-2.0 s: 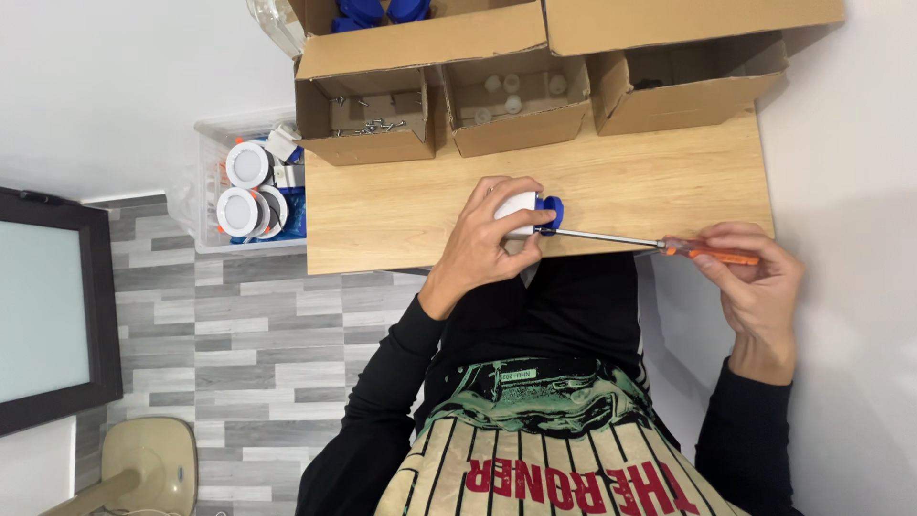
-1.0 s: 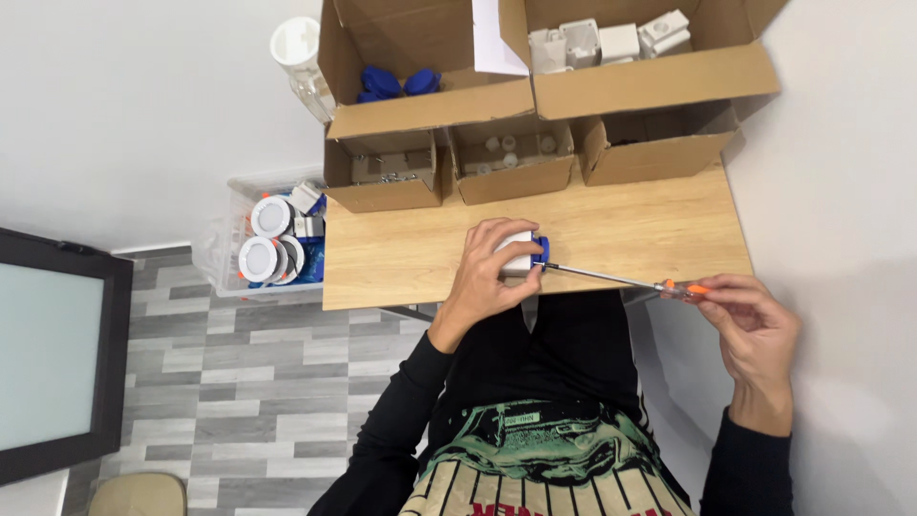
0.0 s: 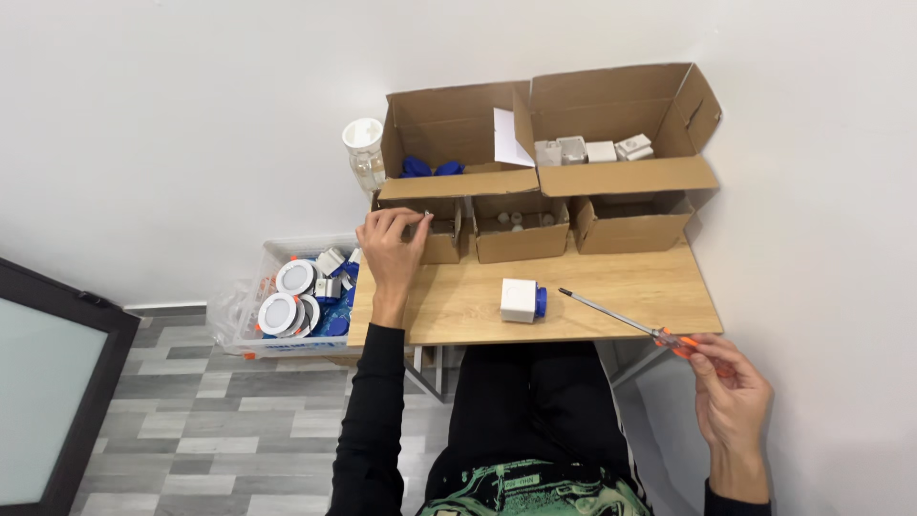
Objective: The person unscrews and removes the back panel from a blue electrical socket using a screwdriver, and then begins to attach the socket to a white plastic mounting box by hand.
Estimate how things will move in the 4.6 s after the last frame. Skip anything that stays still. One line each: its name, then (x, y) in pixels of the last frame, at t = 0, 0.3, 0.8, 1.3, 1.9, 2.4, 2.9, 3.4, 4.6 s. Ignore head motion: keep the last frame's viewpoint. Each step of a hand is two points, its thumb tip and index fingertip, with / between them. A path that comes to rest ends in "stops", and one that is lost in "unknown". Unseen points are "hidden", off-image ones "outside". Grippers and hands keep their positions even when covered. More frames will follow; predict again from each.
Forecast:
orange-handled screwdriver: (653, 333) (655, 321) (657, 317) (644, 299) (643, 320) (642, 327) (634, 321) (631, 323) (632, 329)
blue electrical socket: (540, 301) (540, 301) (540, 298) (536, 281) (537, 279) (538, 275) (541, 277) (541, 278) (543, 270)
white plastic mounting box: (519, 300) (519, 300) (518, 298) (518, 285) (518, 283) (517, 279) (517, 281) (516, 282) (520, 274)
left hand: (429, 215)/(421, 221) (463, 249)/(452, 248) (539, 316)/(523, 279) (533, 306)/(525, 282) (535, 302)/(536, 285) stops
right hand: (695, 358)/(700, 350) (690, 353)/(700, 339) (713, 328)/(709, 323) (702, 301)/(699, 303) (698, 313)/(701, 316) (694, 318)/(698, 321) (684, 309)/(684, 313) (669, 328)/(676, 316) (669, 311)/(668, 316)

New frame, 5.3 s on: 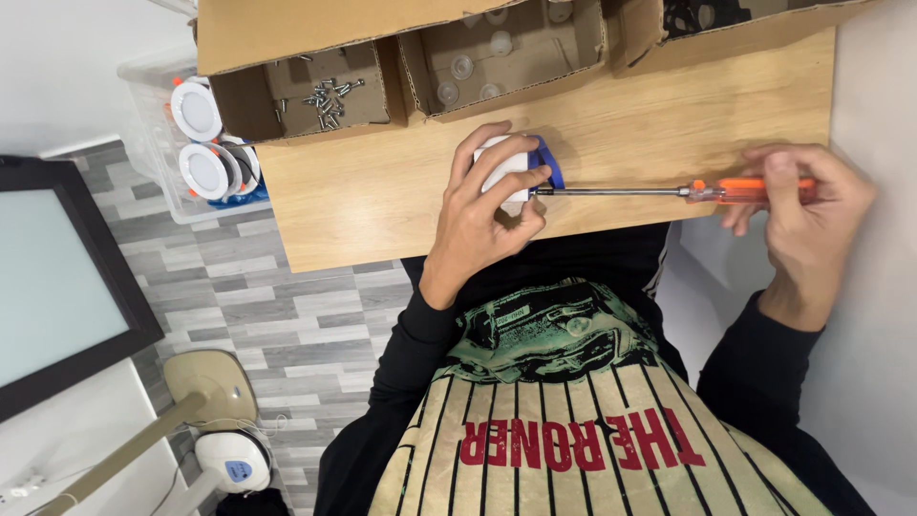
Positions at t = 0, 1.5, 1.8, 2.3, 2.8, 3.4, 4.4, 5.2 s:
orange-handled screwdriver: (682, 191) (706, 200) (709, 205) (692, 139) (656, 102) (631, 120) (632, 140) (644, 139)
blue electrical socket: (547, 165) (554, 170) (546, 170) (530, 171) (530, 171) (543, 179) (509, 186) (548, 181)
white plastic mounting box: (506, 171) (513, 176) (509, 178) (491, 175) (491, 175) (515, 182) hidden (507, 200)
small metal screw: (534, 192) (533, 200) (544, 205) (439, 164) hidden hidden hidden hidden
left hand: (531, 192)/(544, 177) (542, 192)/(543, 186) (552, 202)/(541, 197) (457, 163)/(423, 160) (322, 114)/(301, 154) (561, 222)/(553, 165) (538, 218)/(529, 167) (556, 242)/(547, 138)
right hand: (768, 153)/(747, 159) (764, 215)/(794, 209) (774, 218)/(807, 217) (768, 147)/(799, 145) (718, 102)/(738, 86) (663, 134)/(670, 114) (657, 141)/(661, 123) (656, 141)/(677, 109)

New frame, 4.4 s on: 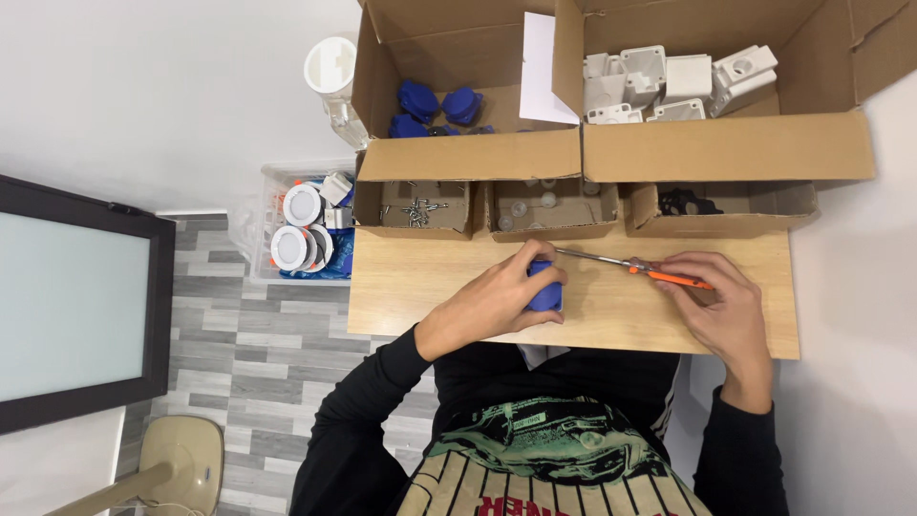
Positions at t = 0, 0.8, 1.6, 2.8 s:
orange-handled screwdriver: (633, 267) (640, 265) hidden (587, 277)
blue electrical socket: (543, 287) (576, 243) (652, 276) (354, 234)
left hand: (561, 320)/(559, 280) (575, 299)/(577, 234) (649, 304)/(689, 269) (318, 293)/(317, 140)
right hand: (657, 282)/(660, 269) (656, 281)/(670, 260) (712, 260)/(710, 241) (761, 213)/(751, 203)

